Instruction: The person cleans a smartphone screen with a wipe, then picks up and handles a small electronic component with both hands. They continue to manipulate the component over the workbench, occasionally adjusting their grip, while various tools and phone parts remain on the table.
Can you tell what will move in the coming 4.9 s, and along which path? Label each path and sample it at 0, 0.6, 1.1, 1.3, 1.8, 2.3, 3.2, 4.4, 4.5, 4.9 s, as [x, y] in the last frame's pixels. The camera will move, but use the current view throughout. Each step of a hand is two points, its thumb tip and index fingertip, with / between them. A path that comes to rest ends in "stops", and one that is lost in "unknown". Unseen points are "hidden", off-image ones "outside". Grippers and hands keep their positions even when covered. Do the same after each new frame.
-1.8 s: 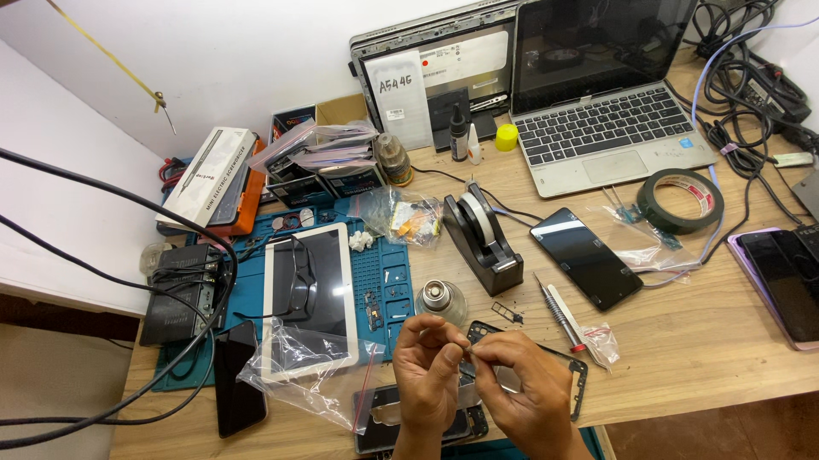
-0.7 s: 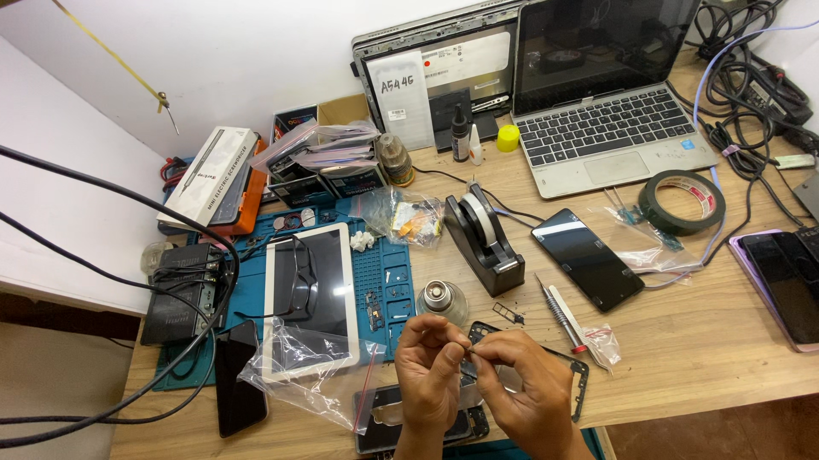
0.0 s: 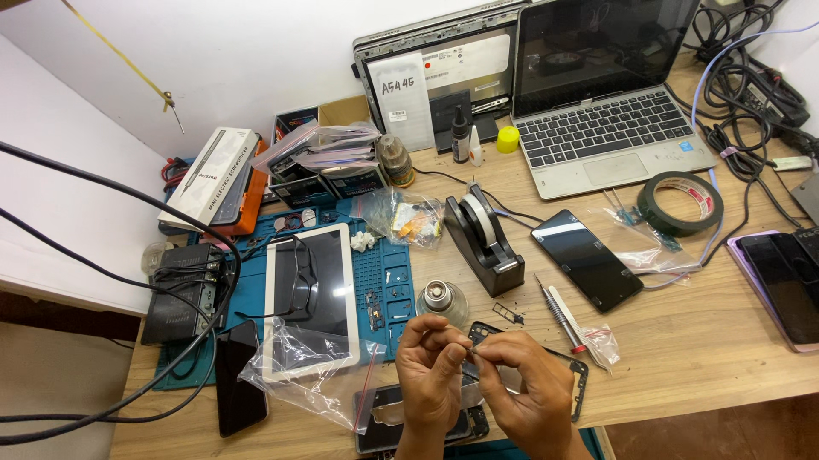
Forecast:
tiny electronic component: [468, 349] [470, 350] [470, 350] [469, 350] [468, 350] [474, 346] [487, 342] [477, 345] stops
thin silver metal tool: [471, 374] [471, 374] [473, 373] [507, 390] [505, 390] [478, 381] [495, 385] [487, 386] stops
left hand: [458, 347]/[444, 324] [460, 346]/[448, 321] [461, 345]/[448, 319] [461, 346]/[448, 320] [456, 342]/[447, 315] [466, 345]/[448, 308] [482, 348]/[482, 341] [463, 345]/[467, 338] stops
right hand: [478, 355]/[483, 354] [479, 355]/[482, 357] [480, 356]/[480, 358] [480, 358]/[480, 358] [480, 355]/[482, 355] [481, 354]/[484, 348] [494, 347]/[498, 343] [490, 350]/[488, 346] [489, 350]/[487, 346] [483, 351]/[484, 346]

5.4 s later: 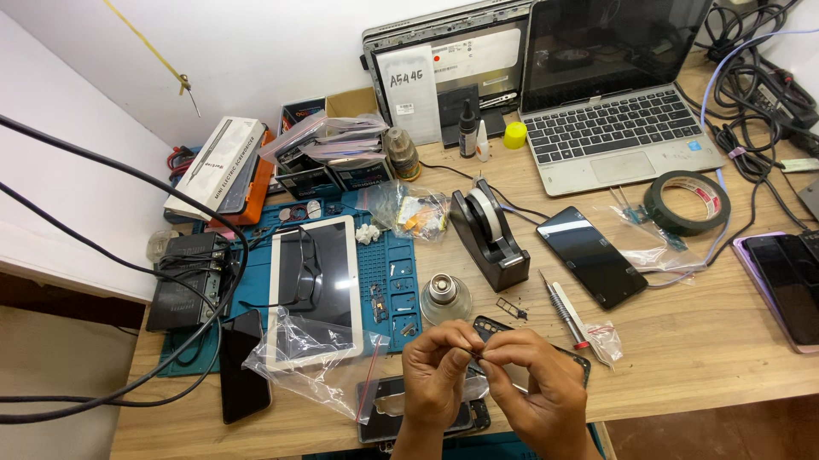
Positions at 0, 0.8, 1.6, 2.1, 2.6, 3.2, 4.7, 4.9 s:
thin silver metal tool: [514, 386] [483, 373] stops

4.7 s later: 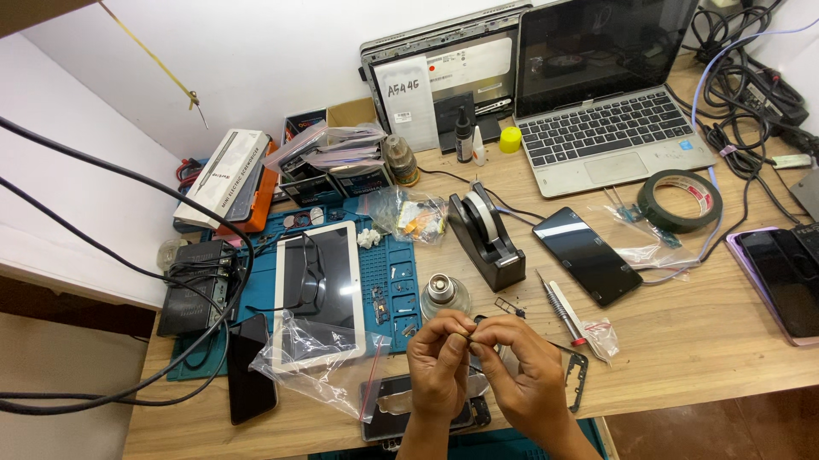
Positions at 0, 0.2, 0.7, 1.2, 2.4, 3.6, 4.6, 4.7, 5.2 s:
tiny electronic component: [468, 340] [468, 339] [470, 341] [472, 344] [391, 415] [344, 427] [360, 430] [366, 429] [449, 392]
thin silver metal tool: [477, 368] [477, 369] [475, 371] [478, 375] [494, 386] [470, 382] hidden hidden hidden
left hand: [461, 337]/[464, 332] [461, 337]/[464, 332] [463, 337]/[466, 335] [463, 342]/[467, 340] [384, 419]/[388, 411] [334, 430]/[347, 421] [347, 430]/[358, 421] [353, 433]/[366, 423] [435, 383]/[441, 382]
right hand: [476, 344]/[475, 342] [476, 343]/[476, 344] [479, 345]/[477, 344] [483, 346]/[483, 344] [493, 412]/[496, 406] [453, 397]/[450, 393] [454, 400]/[449, 395] [452, 408]/[452, 405] [465, 397]/[461, 391]

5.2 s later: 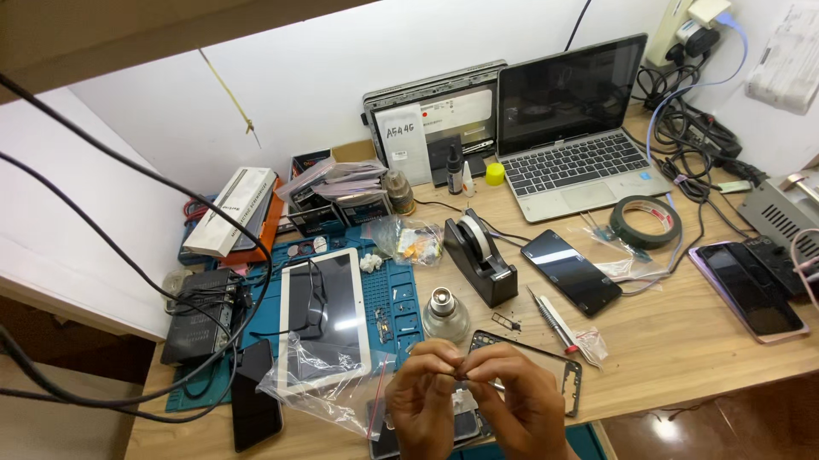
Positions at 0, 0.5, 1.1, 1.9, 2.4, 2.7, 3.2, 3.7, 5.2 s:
tiny electronic component: [459, 377] [471, 342] [450, 328] [450, 330] [451, 330] [466, 333] [502, 346] [493, 342] [496, 342]
left hand: [446, 370]/[451, 370] [461, 337]/[467, 338] [440, 328]/[444, 328] [441, 331]/[444, 330] [442, 331]/[445, 330] [457, 329]/[461, 331] [493, 341]/[498, 342] [486, 338]/[489, 339] [486, 338]/[489, 339]
right hand: [474, 379]/[470, 375] [484, 344]/[482, 341] [460, 327]/[458, 328] [461, 329]/[461, 329] [460, 330]/[461, 329] [474, 337]/[474, 332] [512, 351]/[512, 347] [501, 345]/[503, 345] [505, 345]/[505, 344]

